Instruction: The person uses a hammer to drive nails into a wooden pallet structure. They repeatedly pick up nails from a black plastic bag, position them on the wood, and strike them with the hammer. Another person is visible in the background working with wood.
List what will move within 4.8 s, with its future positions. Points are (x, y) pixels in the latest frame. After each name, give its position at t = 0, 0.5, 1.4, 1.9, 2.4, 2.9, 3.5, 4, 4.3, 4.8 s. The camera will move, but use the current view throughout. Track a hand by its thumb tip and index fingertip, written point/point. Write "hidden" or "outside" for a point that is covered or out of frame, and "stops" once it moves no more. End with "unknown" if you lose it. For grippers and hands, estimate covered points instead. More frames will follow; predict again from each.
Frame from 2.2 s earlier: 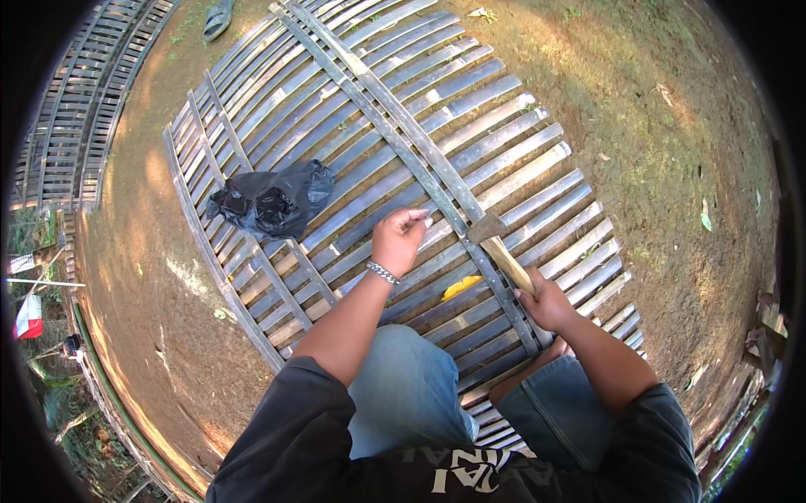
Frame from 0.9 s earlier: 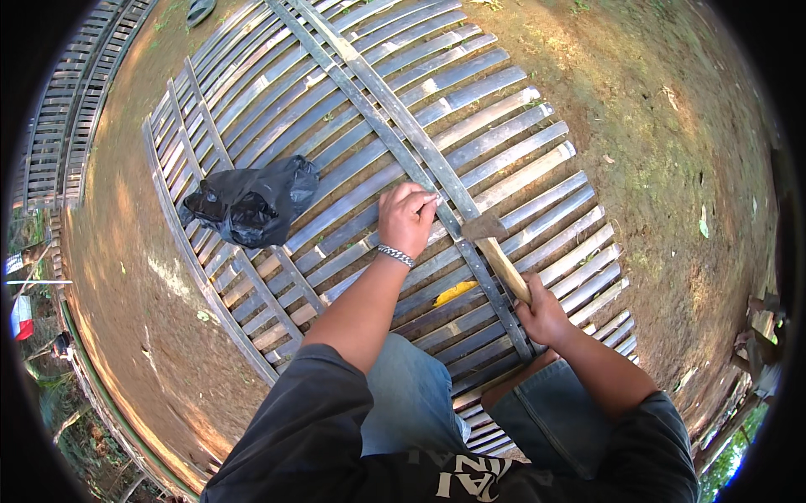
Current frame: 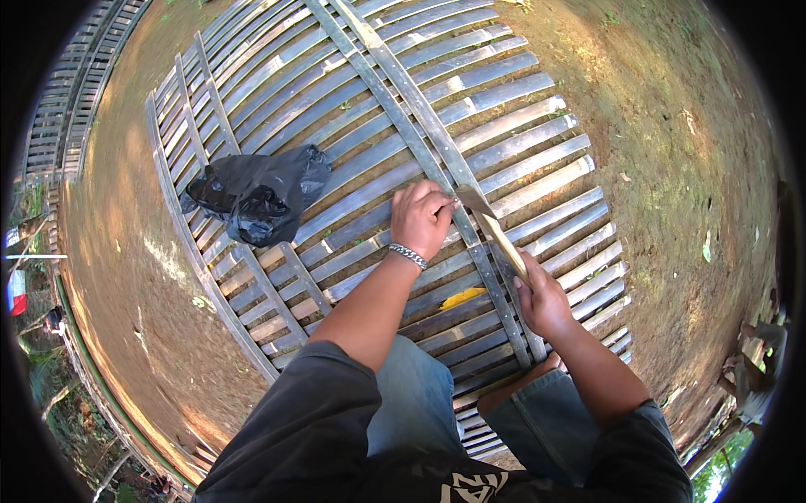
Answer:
wooden-handled hatchet: (492, 226) (488, 224) (492, 227) (523, 209) (499, 230) (507, 228) (518, 227) (503, 222) (488, 222) (497, 228)
left hand: (451, 206)/(448, 205) (449, 205)/(446, 203) (451, 206)/(449, 205) (437, 195)/(439, 182) (435, 181)/(436, 150) (436, 177)/(438, 146) unknown
right hand: (520, 280)/(520, 248) (519, 279)/(517, 249) (521, 282)/(520, 250) (539, 270)/(543, 235) (523, 286)/(523, 253) (525, 278)/(527, 248) (527, 275)/(533, 247) (531, 274)/(529, 245) (527, 273)/(520, 245) (524, 280)/(520, 249)

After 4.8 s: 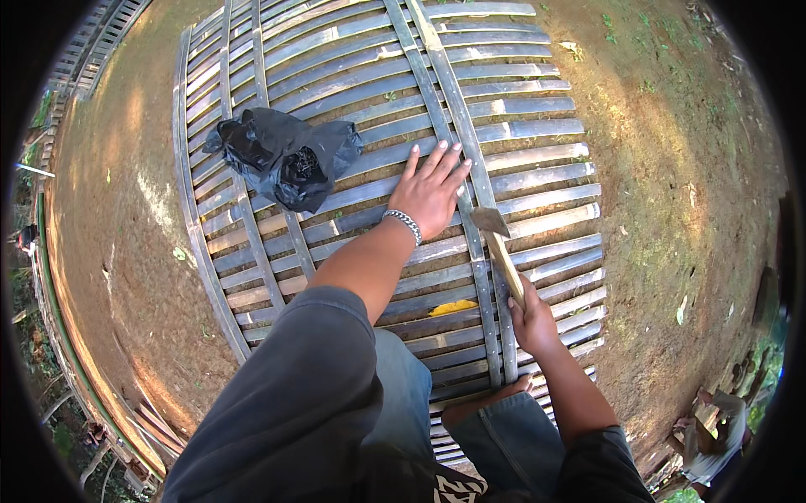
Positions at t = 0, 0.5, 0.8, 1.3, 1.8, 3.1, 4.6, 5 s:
wooden-handled hatchet: (499, 249) (520, 251) (516, 244) (511, 244) (506, 242) (506, 243) (489, 228) (491, 227)
black plastic bag: (285, 156) (285, 156) (301, 141) (305, 143) (302, 144) (291, 155) stops
small metal nail: hidden hidden hidden hidden hidden (417, 192) (460, 194) (460, 194)
left hand: (456, 190)/(468, 162) (316, 223)/(316, 207) (314, 147)/(308, 137) (305, 180)/(302, 158) (302, 163)/(293, 153) (420, 194)/(411, 172) (457, 198)/(455, 195) (459, 198)/(455, 196)
right hand: (513, 303)/(517, 273) (512, 304)/(523, 282) (499, 298)/(510, 277) (495, 301)/(506, 279) (491, 300)/(504, 278) (490, 300)/(503, 278) (497, 285)/(507, 253) (501, 284)/(510, 255)

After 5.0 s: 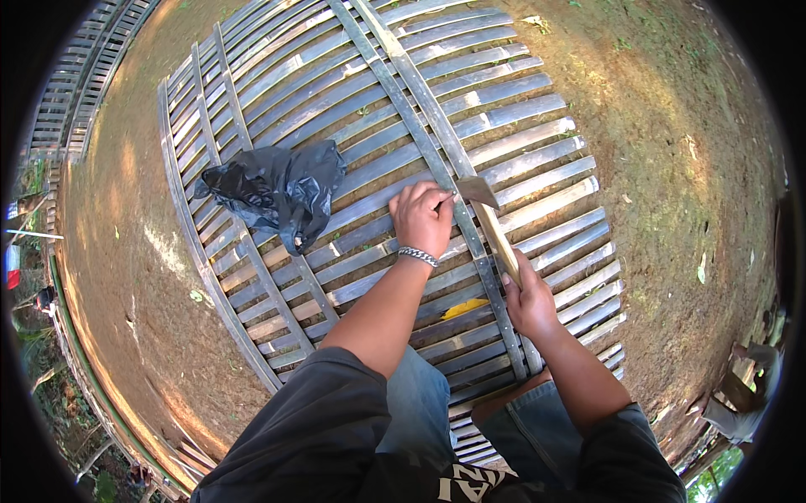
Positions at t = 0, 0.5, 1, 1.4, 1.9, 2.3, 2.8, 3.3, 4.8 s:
wooden-handled hatchet: (489, 223) (486, 223) (498, 215) (503, 216) (496, 214) (515, 211) (489, 223) (493, 221) (503, 254)
black plastic bag: (276, 191) (276, 191) (276, 191) (276, 191) (276, 191) (276, 191) (276, 191) (276, 191) (290, 170)
left hand: (452, 199)/(447, 198) (451, 199)/(447, 198) (453, 200)/(448, 199) (437, 201)/(435, 188) (434, 203)/(418, 167) (431, 202)/(415, 166) (433, 201)/(416, 166) (434, 200)/(418, 166) (289, 180)/(283, 182)
right hand: (508, 278)/(513, 247) (509, 277)/(512, 244) (511, 274)/(516, 241) (517, 273)/(522, 242) (514, 269)/(516, 238) (521, 268)/(527, 236) (514, 273)/(514, 241) (520, 274)/(518, 243) (510, 307)/(517, 284)

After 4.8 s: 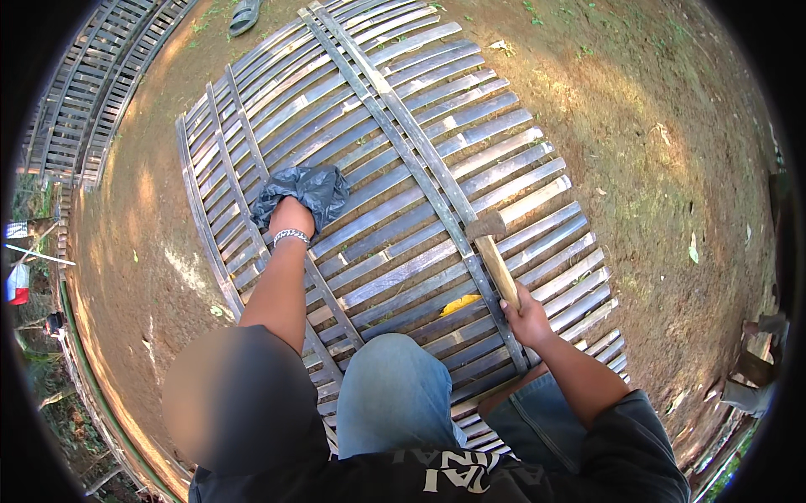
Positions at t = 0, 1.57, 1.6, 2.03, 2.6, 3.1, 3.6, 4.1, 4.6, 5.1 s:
wooden-handled hatchet: (492, 257) (494, 235) (495, 234) (505, 219) (490, 239) (475, 219) (459, 211) (457, 208) (470, 205) (461, 205)
small metal nail: hidden (467, 295) (468, 294) (457, 255) (426, 187) stops
left hand: (301, 205)/(295, 208) (465, 297)/(459, 287) (465, 295)/(460, 286) (455, 254)/(456, 256) (427, 189)/(422, 188) (428, 191)/(424, 189) stops
right hand: (503, 304)/(508, 283) (468, 301)/(482, 275) (468, 299)/(482, 275) (473, 276)/(488, 255) (474, 303)/(484, 277) (479, 279)/(485, 253) (481, 261)/(482, 234) (486, 256)/(484, 227) stops

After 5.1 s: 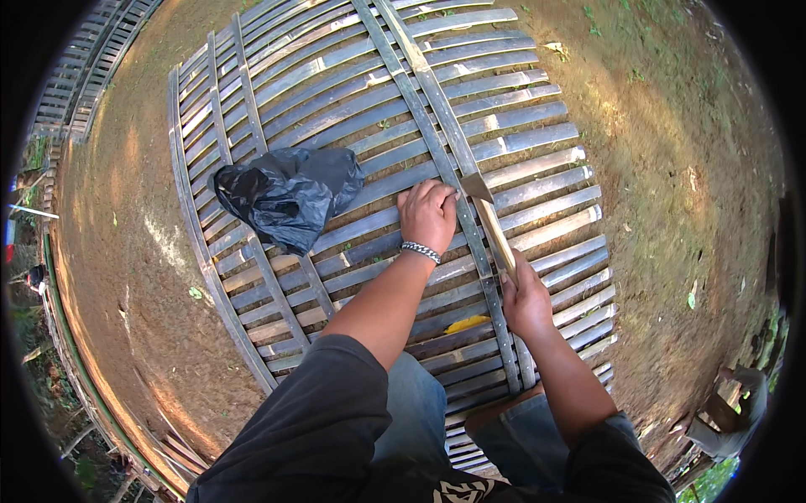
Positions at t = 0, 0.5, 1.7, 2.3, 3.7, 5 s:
wooden-handled hatchet: (489, 218) (505, 218) (497, 221) (490, 224) (497, 259) (499, 262)
black plastic bag: (287, 196) (287, 196) (287, 196) (287, 196) (309, 176) (312, 205)
left hand: (454, 197)/(452, 195) (447, 191)/(447, 179) (451, 147)/(447, 114) (453, 149)/(449, 115) (295, 194)/(296, 191) (357, 261)/(354, 251)
right hand: (508, 278)/(514, 249) (515, 276)/(521, 247) (519, 278)/(523, 248) (515, 280)/(518, 251) (491, 314)/(498, 308) (490, 317)/(497, 310)

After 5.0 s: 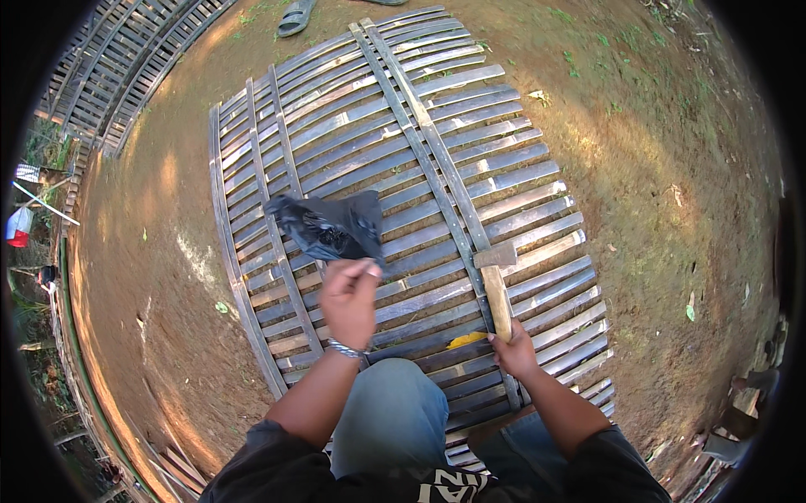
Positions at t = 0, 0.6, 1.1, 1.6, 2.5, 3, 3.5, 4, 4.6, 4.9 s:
wooden-handled hatchet: (496, 287) (499, 269) (513, 271) (528, 255) (475, 227) (472, 223) (474, 220) (482, 215) (478, 207) (472, 219)
small metal nail: (375, 265) (472, 332) (478, 315) (453, 226) (449, 206) (447, 205) (449, 205) (449, 205) hidden hidden
left hand: (373, 272)/(371, 264) (470, 340)/(470, 308) (475, 321)/(480, 313) (454, 228)/(449, 228) (444, 206)/(442, 207) (445, 207)/(443, 207) (445, 207)/(444, 209) (446, 207)/(445, 209) (450, 214)/(432, 197) (451, 229)/(416, 189)
right hand: (489, 336)/(496, 330) (474, 334)/(485, 317) (483, 310)/(492, 296) (489, 300)/(504, 286) (488, 284)/(492, 261) (497, 275)/(498, 249) (496, 272)/(499, 245) (497, 267)/(501, 241) (498, 264)/(501, 237) (497, 270)/(498, 245)

